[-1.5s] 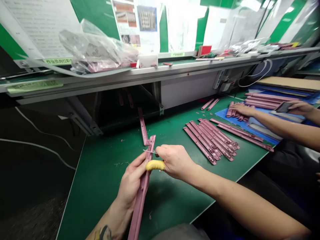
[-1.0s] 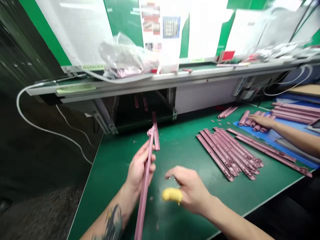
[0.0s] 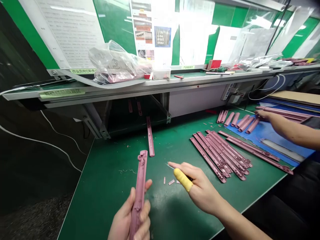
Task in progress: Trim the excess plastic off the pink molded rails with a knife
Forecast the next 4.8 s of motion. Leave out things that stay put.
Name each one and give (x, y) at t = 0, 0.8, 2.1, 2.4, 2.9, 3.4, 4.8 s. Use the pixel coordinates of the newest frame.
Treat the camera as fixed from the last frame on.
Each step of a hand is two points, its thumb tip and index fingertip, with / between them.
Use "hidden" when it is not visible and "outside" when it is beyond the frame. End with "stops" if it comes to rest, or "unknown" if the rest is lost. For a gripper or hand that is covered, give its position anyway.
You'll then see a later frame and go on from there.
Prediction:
pink molded rail: (138, 208) (99, 168) (131, 154) (122, 178) (125, 206) (132, 171) (212, 154)
pink molded rail: (150, 137) (150, 137) (150, 137) (150, 137) (150, 137) (150, 137) (159, 164)
red-handled trimming knife: (175, 169) (160, 186) (172, 185) (176, 185) (175, 180) (178, 187) (194, 152)
left hand: (137, 182)/(151, 174) (118, 198)/(127, 164) (143, 181)/(168, 176) (140, 188)/(160, 178) (151, 201)/(158, 177) (139, 185)/(158, 178) (169, 152)/(170, 153)
right hand: (175, 172)/(166, 166) (165, 189)/(158, 189) (164, 197)/(176, 187) (172, 199)/(176, 186) (170, 180)/(177, 184) (171, 205)/(170, 184) (184, 153)/(183, 150)

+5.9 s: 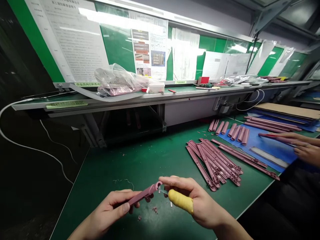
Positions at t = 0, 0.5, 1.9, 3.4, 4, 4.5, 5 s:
pink molded rail: (131, 202) (124, 193) (146, 200) (144, 195) (149, 195) (145, 199) (147, 201)
red-handled trimming knife: (168, 193) (166, 181) (159, 161) (158, 177) (180, 144) (161, 162) (161, 161)
left hand: (133, 202)/(146, 198) (129, 198)/(134, 186) (147, 179)/(150, 173) (145, 160)/(148, 153) (155, 180)/(154, 166) (150, 176)/(151, 170) (152, 178)/(154, 172)
right hand: (169, 197)/(159, 183) (166, 184)/(155, 175) (152, 172)/(164, 169) (159, 181)/(156, 174) (181, 148)/(174, 147) (160, 165)/(159, 165) (155, 176)/(163, 167)

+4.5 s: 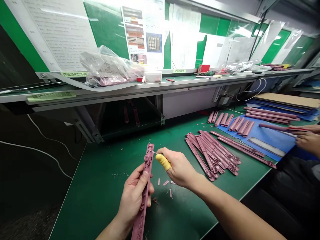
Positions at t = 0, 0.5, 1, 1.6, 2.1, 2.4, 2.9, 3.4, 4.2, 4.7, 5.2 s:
pink molded rail: (143, 194) (145, 195) (141, 198) (128, 172) (148, 180) (148, 180) (150, 185) (111, 191) (109, 152) (119, 174) (126, 189)
red-handled trimming knife: (159, 155) (159, 155) (147, 195) (154, 185) (164, 152) (160, 156) (163, 160) (162, 185) (154, 189) (155, 202) (166, 187)
left hand: (148, 170)/(149, 164) (149, 172)/(152, 166) (147, 158)/(148, 153) (129, 141)/(131, 138) (149, 168)/(152, 162) (148, 172)/(151, 163) (152, 173)/(153, 166) (118, 191)/(121, 174) (121, 188)/(131, 159) unknown
right hand: (158, 159)/(158, 159) (153, 170)/(161, 161) (140, 203)/(153, 197) (154, 193)/(152, 198) (155, 156)/(157, 161) (152, 159)/(153, 169) (155, 162)/(162, 171) (161, 195)/(155, 182) (151, 191)/(149, 192) (135, 221)/(140, 197) (161, 187)/(164, 193)

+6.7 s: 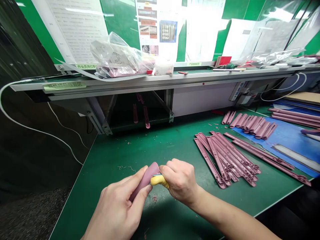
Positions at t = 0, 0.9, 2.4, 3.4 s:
pink molded rail: (131, 199) (146, 193) (140, 166) (149, 166)
red-handled trimming knife: (161, 175) (172, 150) (152, 200) (162, 184)
left hand: (149, 193)/(151, 167) (154, 167)/(159, 169) (136, 145)/(145, 141) (157, 148)/(155, 142)
right hand: (158, 172)/(163, 175) (172, 147)/(167, 145) (139, 220)/(153, 204) (164, 191)/(161, 181)

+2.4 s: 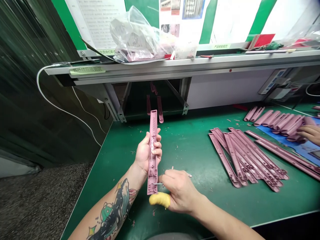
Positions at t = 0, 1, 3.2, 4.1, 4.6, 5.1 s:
pink molded rail: (153, 152) (161, 154) hidden hidden hidden hidden
pink molded rail: (160, 109) (160, 109) (162, 170) (164, 177) (159, 177) (150, 171)
red-handled trimming knife: (164, 185) (174, 172) (189, 161) (193, 166) (191, 167) (193, 159)
left hand: (150, 132)/(159, 129) (171, 137)/(169, 132) (169, 161)/(171, 163) (173, 172)/(174, 164) (171, 175)/(171, 160) (162, 171)/(169, 159)
right hand: (152, 199)/(164, 188) (176, 178)/(173, 169) (190, 166)/(185, 163) (188, 170)/(184, 164) (190, 168)/(186, 174) (187, 173)/(184, 165)

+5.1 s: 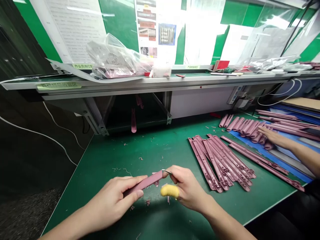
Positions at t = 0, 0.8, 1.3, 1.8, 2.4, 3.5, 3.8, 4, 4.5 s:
pink molded rail: (127, 193) (131, 215) (142, 195) (143, 199) (130, 186) (134, 194) (145, 191) (144, 194) (128, 201)
red-handled trimming knife: (171, 173) (167, 182) (169, 161) (158, 165) (160, 185) (163, 187) (162, 152) (160, 156) (168, 176)
left hand: (141, 191)/(149, 176) (136, 216)/(145, 186) (148, 170)/(149, 164) (151, 170)/(154, 165) (143, 146)/(146, 143) (142, 147)/(142, 142) (153, 163)/(152, 158) (152, 167)/(151, 161) (128, 174)/(141, 168)
right hand: (164, 190)/(164, 181) (167, 181)/(171, 186) (169, 166)/(161, 162) (152, 174)/(164, 173) (153, 202)/(153, 188) (146, 212)/(151, 193) (150, 169)/(158, 154) (149, 171)/(160, 162) (166, 180)/(159, 174)

